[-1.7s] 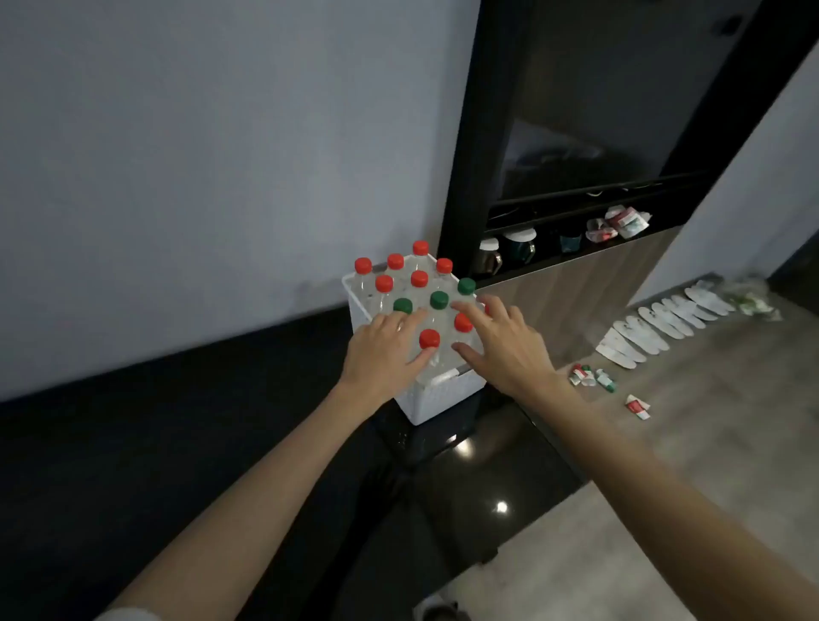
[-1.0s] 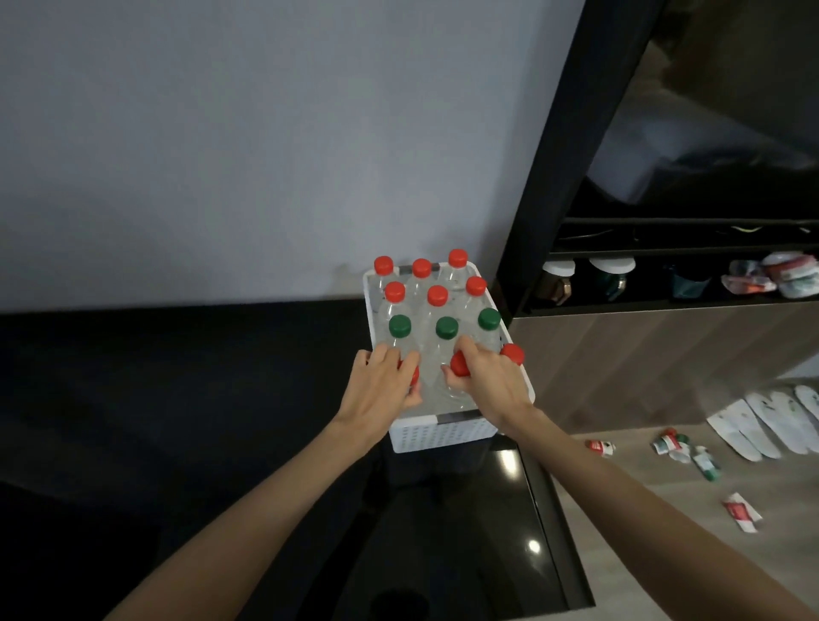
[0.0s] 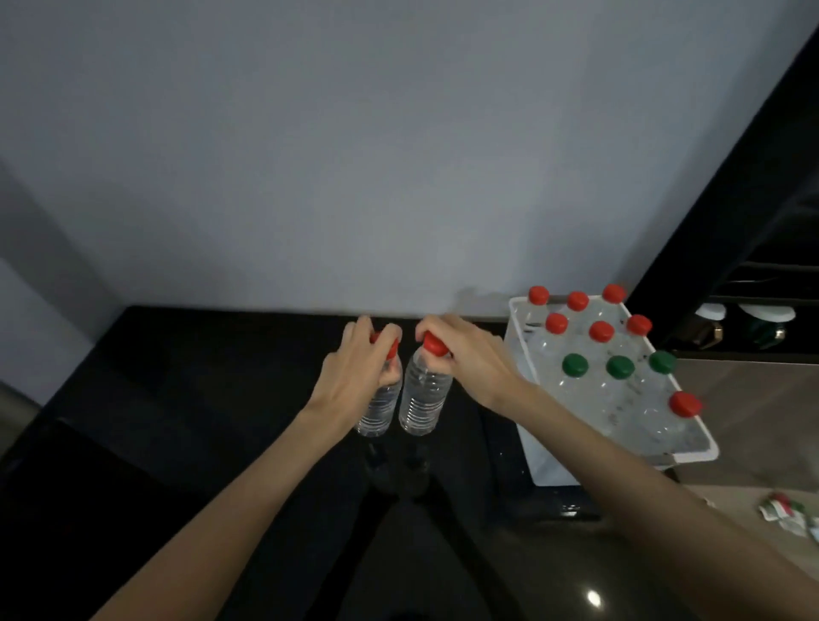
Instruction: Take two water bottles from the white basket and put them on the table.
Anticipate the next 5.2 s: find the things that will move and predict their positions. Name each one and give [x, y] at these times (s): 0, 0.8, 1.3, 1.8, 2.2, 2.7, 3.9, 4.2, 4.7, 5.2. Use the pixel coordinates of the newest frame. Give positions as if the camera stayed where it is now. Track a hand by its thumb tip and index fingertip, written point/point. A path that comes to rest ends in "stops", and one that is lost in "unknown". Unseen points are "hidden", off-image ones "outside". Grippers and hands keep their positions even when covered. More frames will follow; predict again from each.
red-capped water bottle: [380, 394] [339, 400] stops
red-capped water bottle: [425, 387] [382, 407] [386, 401] stops
green-capped water bottle: [568, 394] [568, 394] [568, 394] [568, 394] [573, 393] [577, 401] [417, 447] [384, 466] [378, 464] [321, 440]
red-capped water bottle: [655, 428] [655, 428] [655, 428] [655, 428] [643, 423] [653, 416] [468, 434] [437, 456] [431, 460] [424, 395]
left hand: [391, 363]/[394, 335] [341, 378]/[340, 333] [529, 343]/[524, 297] [587, 410]/[555, 361] [584, 416]/[556, 358] [586, 412]/[564, 369] [446, 448]/[411, 394] [408, 470]/[380, 421] [402, 477]/[371, 427] [346, 442]/[314, 405]
right hand: [422, 354]/[422, 340] [376, 382]/[371, 345] [584, 362]/[595, 321] [657, 431]/[678, 374] [635, 441]/[652, 383] [645, 425]/[668, 385] [457, 438]/[470, 383] [424, 463]/[439, 412] [414, 474]/[428, 435] [408, 408]/[422, 370]

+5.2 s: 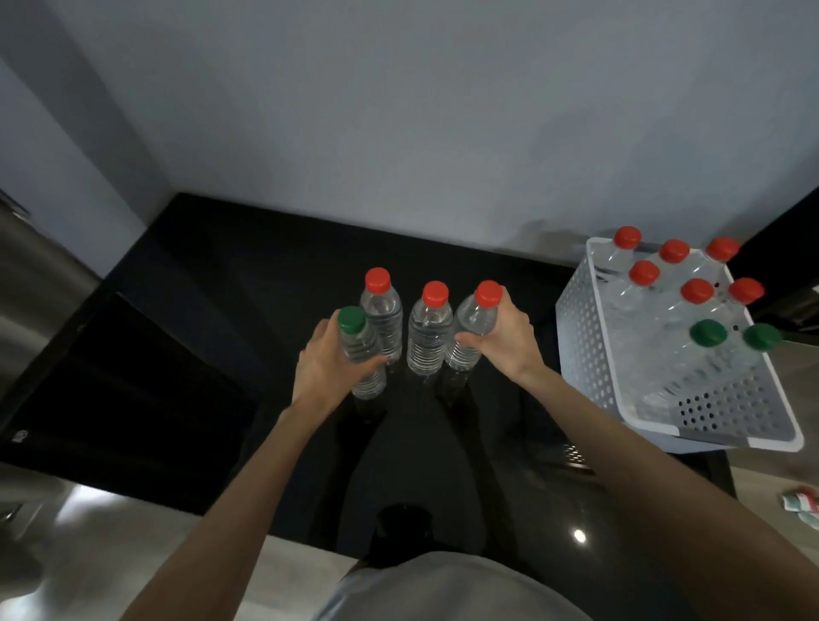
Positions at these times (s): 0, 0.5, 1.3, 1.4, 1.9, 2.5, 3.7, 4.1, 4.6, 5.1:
red-capped water bottle: [626, 301] [626, 301] [626, 301] [626, 301] [625, 311] [636, 314] [476, 357] [431, 367] [423, 365] [420, 367]
green-capped water bottle: [678, 362] [678, 362] [678, 362] [678, 362] [661, 364] [672, 366] [547, 357] [487, 371] [462, 370] [470, 363]
left hand: [388, 361]/[359, 319] [377, 331]/[338, 274] [658, 310]/[653, 258] [650, 315]/[641, 258] [645, 323]/[624, 271] [651, 318]/[639, 261] [508, 367]/[473, 289] [454, 373]/[431, 318] [455, 371]/[418, 322] [440, 322]/[418, 278]
right hand: [456, 339]/[476, 301] [478, 329]/[488, 287] [691, 355]/[710, 318] [677, 356]/[696, 314] [647, 377]/[679, 321] [656, 365]/[699, 316] [543, 354]/[575, 281] [481, 365]/[499, 313] [450, 373]/[462, 322] [507, 342]/[510, 292]

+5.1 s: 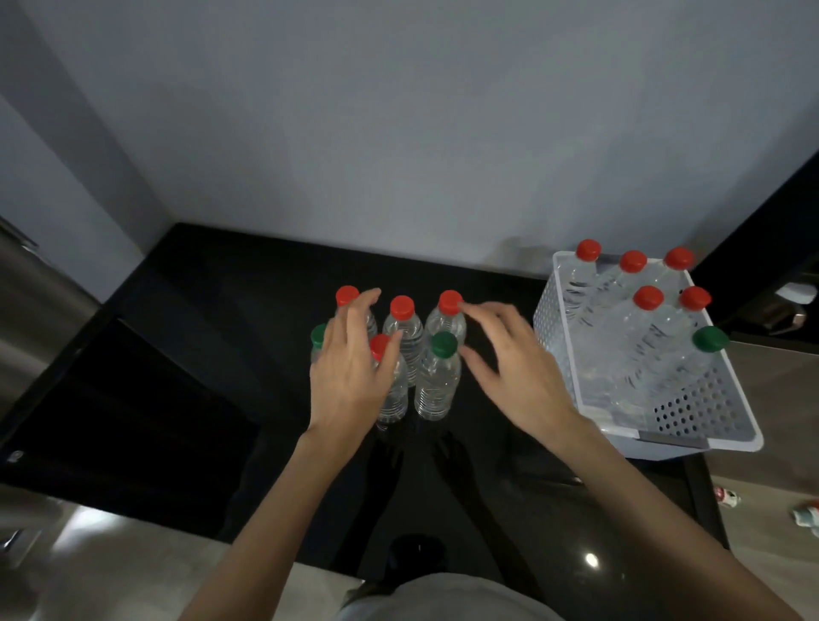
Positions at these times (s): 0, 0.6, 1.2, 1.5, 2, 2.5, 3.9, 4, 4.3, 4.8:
red-capped water bottle: [628, 329] [628, 329] [617, 332] [621, 335] [636, 303] [552, 201] [471, 271] stops
green-capped water bottle: [680, 370] [680, 370] [654, 365] [656, 366] [693, 342] [611, 258] [514, 290] stops
left hand: [396, 333]/[374, 292] [640, 324]/[638, 274] [649, 347]/[619, 295] [656, 347]/[628, 292] [674, 321]/[652, 260] [577, 206]/[555, 141] [492, 251]/[489, 205] [502, 222]/[501, 182] [589, 191]/[600, 152] [617, 288]/[586, 236]
right hand: [461, 350]/[462, 303] [695, 353]/[716, 306] [654, 371]/[693, 317] [659, 368]/[701, 317] [692, 344]/[754, 288] [621, 247]/[688, 168] [516, 268]/[545, 224] [535, 250]/[561, 211] [644, 259]/[656, 226] [669, 320]/[707, 278]

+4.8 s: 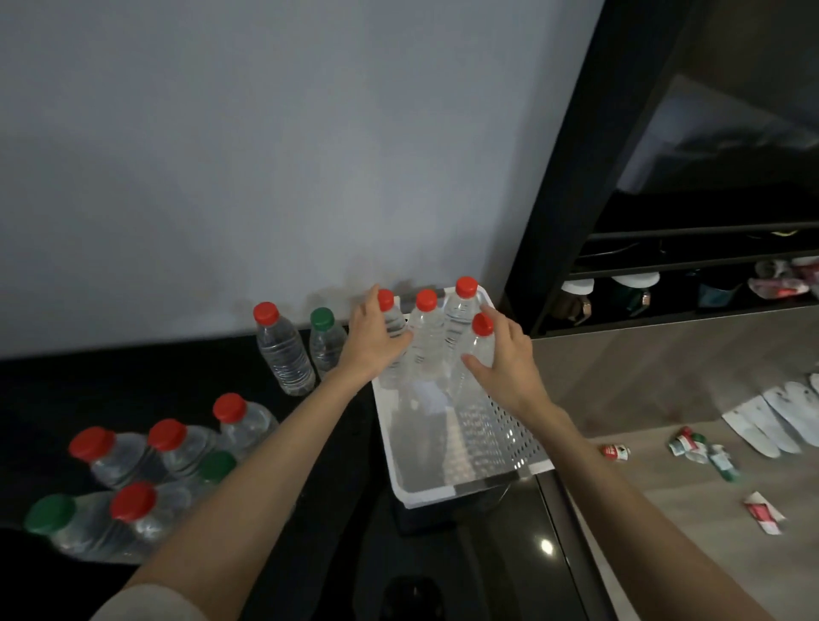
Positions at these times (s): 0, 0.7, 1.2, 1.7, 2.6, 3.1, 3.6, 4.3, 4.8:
red-capped water bottle: [392, 328] [393, 334] [398, 339] [397, 335] outside outside outside outside outside
red-capped water bottle: [475, 356] [467, 355] [471, 344] [475, 359] outside outside [186, 609] [198, 585] [198, 585]
left hand: [415, 333]/[378, 286] [402, 344]/[386, 290] [401, 353]/[398, 302] [403, 344]/[394, 287] outside outside outside/[45, 607] outside [379, 388]/[360, 344]
right hand: [464, 355]/[485, 305] [453, 367]/[468, 307] [451, 354]/[472, 292] [456, 369]/[479, 291] outside/[82, 589] outside/[132, 584] outside/[148, 556] [176, 595]/[164, 523] [446, 377]/[443, 355]

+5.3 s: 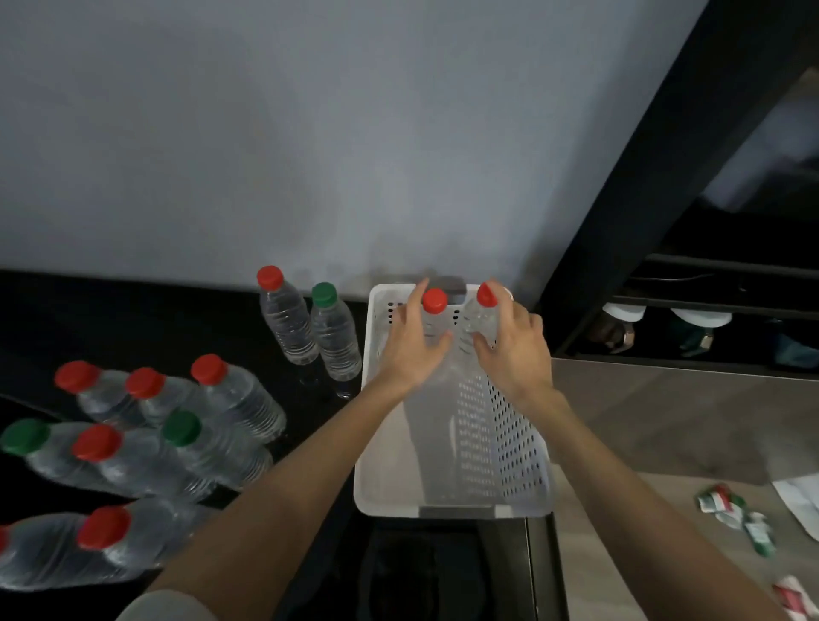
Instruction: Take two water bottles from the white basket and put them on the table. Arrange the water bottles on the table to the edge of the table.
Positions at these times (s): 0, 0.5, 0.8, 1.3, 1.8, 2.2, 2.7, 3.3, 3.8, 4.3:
red-capped water bottle: [435, 332] [436, 333] [436, 337] [381, 302] [167, 433] [231, 527] [242, 525] stops
red-capped water bottle: [479, 324] [475, 327] [475, 332] [473, 322] [304, 376] [289, 457] [282, 466] [264, 481] [260, 464] [257, 447]
left hand: [451, 331]/[423, 280] [455, 346]/[423, 302] [452, 350]/[425, 301] [407, 320]/[354, 265] [186, 477]/[95, 399] [243, 556]/[202, 488] [254, 548]/[221, 492] [194, 552]/[155, 498] outside outside
right hand: [478, 336]/[490, 285] [466, 347]/[475, 288] [467, 348]/[471, 300] [461, 339]/[482, 279] [263, 415]/[253, 324] [251, 486]/[234, 418] [258, 485]/[243, 433] [241, 490]/[212, 433] outside outside/[5, 413]

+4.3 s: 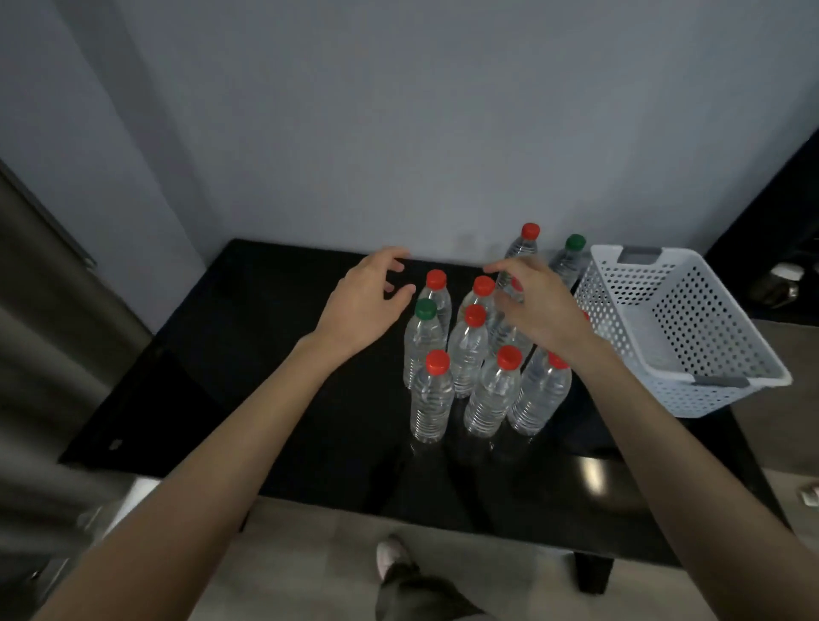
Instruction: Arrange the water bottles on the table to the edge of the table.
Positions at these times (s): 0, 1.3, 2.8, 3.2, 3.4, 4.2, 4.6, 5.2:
red-capped water bottle: [436, 301] [419, 300] [228, 203] [232, 203] stops
red-capped water bottle: [481, 301] [462, 306] [258, 209] [255, 203] [251, 201] [257, 209] stops
left hand: [412, 286]/[407, 246] [435, 284]/[437, 278] [236, 185]/[230, 182] [239, 183]/[237, 188] [238, 188]/[226, 181] [231, 202]/[222, 185] [200, 171]/[195, 153] [327, 229]/[341, 206]
right hand: [493, 292]/[487, 267] [460, 301]/[469, 283] [252, 192]/[255, 185] [245, 183]/[251, 172] [239, 181]/[244, 164] [241, 205]/[258, 179] [232, 181]/[237, 150] [374, 222]/[383, 202]

